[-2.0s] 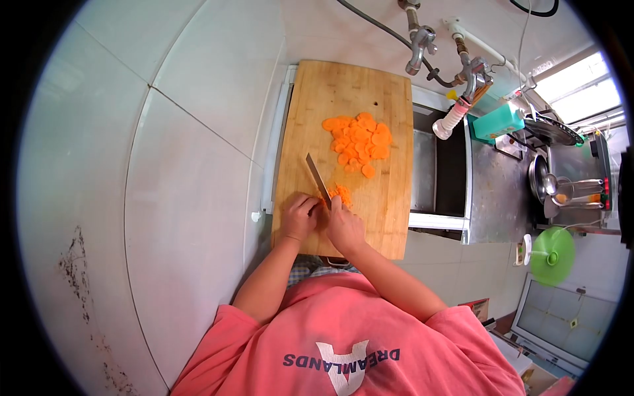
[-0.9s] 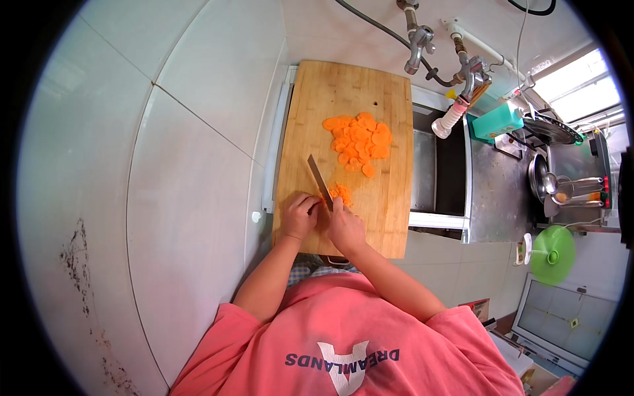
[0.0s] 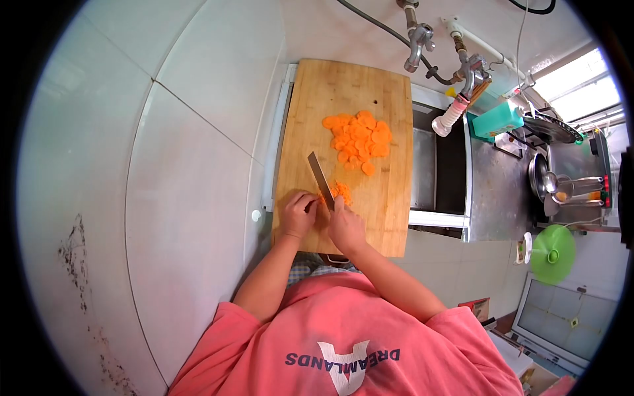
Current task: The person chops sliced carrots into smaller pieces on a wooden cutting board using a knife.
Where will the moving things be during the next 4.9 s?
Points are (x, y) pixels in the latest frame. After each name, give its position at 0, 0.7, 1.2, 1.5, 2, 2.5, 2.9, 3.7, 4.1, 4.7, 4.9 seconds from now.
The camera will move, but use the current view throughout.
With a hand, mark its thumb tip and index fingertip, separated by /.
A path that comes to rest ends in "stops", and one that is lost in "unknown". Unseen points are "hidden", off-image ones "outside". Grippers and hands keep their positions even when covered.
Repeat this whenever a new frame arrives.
cleaver with black handle: (322, 182) (321, 182) (319, 181) (320, 182) (323, 180) (321, 181) (319, 183) (324, 181) (350, 176) stops
left hand: (315, 201)/(315, 197) (316, 202)/(316, 199) (309, 200)/(309, 198) (311, 203)/(311, 198) (315, 202)/(315, 200) (314, 202)/(314, 199) (312, 199)/(310, 197) (301, 188)/(303, 191) (317, 205)/(310, 191) (334, 221)/(348, 199) (332, 226)/(345, 201)

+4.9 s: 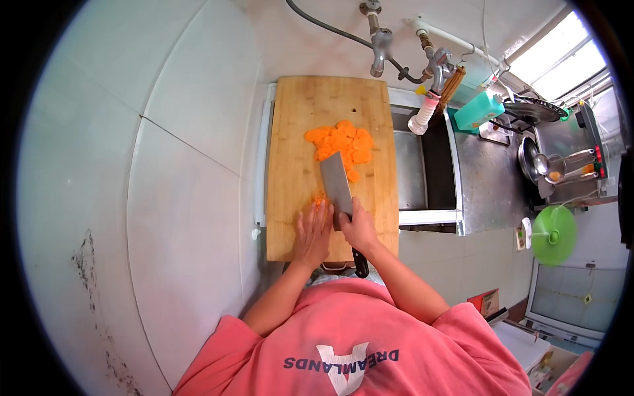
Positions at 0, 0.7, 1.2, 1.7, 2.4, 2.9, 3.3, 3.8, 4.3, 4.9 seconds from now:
cleaver with black handle: (337, 186) (337, 192) (333, 194) (332, 222) (333, 227) (329, 229) (333, 229) (333, 228) (328, 235) (324, 213)
small heap of chopped carrot: (318, 199) (322, 201) (326, 202) (326, 202) (327, 201) (326, 202) (326, 199) (327, 202) stops
left hand: (322, 234)/(331, 208) (324, 226)/(323, 197) (292, 181)/(293, 165) (325, 217)/(307, 186) (336, 210)/(316, 176) (323, 201)/(301, 173) (330, 206)/(307, 179) (330, 211)/(311, 182) (310, 192)/(309, 192) (270, 190)/(274, 183)
right hand: (342, 214)/(350, 207) (344, 218)/(352, 209) (362, 220)/(360, 211) (362, 219)/(361, 215) (361, 222)/(360, 219) (357, 224)/(357, 221) (359, 225)/(359, 223) (359, 225)/(360, 223) (361, 239)/(359, 234) (343, 241)/(344, 238)

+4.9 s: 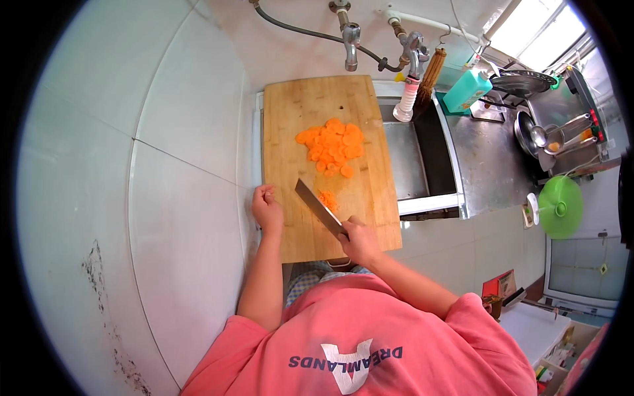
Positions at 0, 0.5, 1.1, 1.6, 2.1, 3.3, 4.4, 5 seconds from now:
cleaver with black handle: (321, 211) (327, 207) (353, 203) (358, 192) (347, 189) (342, 185) (354, 208) (370, 209)
small heap of chopped carrot: (327, 201) (333, 200) (341, 201) (348, 202) (350, 194) stops
left hand: (267, 194)/(271, 187) (267, 195)/(270, 190) (287, 204)/(289, 196) (309, 204)/(306, 196) (309, 201)/(307, 196) (329, 216)/(318, 196) (318, 189)/(302, 175) (351, 194)/(333, 164)
right hand: (343, 236)/(344, 233) (340, 236)/(341, 233) (359, 235)/(360, 228) (367, 223)/(369, 216) (363, 219)/(360, 213) (362, 206)/(356, 196) (387, 206)/(386, 206) (403, 207)/(401, 204)

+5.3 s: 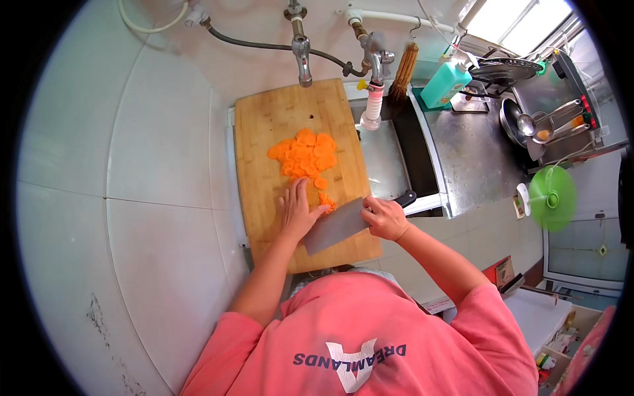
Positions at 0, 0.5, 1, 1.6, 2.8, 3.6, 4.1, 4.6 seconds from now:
cleaver with black handle: (339, 225) (331, 229) (345, 216) (356, 192) (354, 195) (343, 179) (343, 172) (324, 171)
left hand: (328, 210)/(307, 180) (317, 209)/(300, 183) (295, 201)/(296, 195) (322, 209)/(324, 196) (299, 213)/(295, 207) (308, 196)/(305, 194) (320, 187)/(316, 178) (295, 186)/(288, 179)
right hand: (370, 218)/(369, 216) (363, 222)/(361, 221) (380, 218)/(379, 216) (372, 222)/(378, 222) (363, 228)/(370, 229) (348, 209)/(355, 215) (353, 200)/(363, 203) (338, 202)/(341, 196)

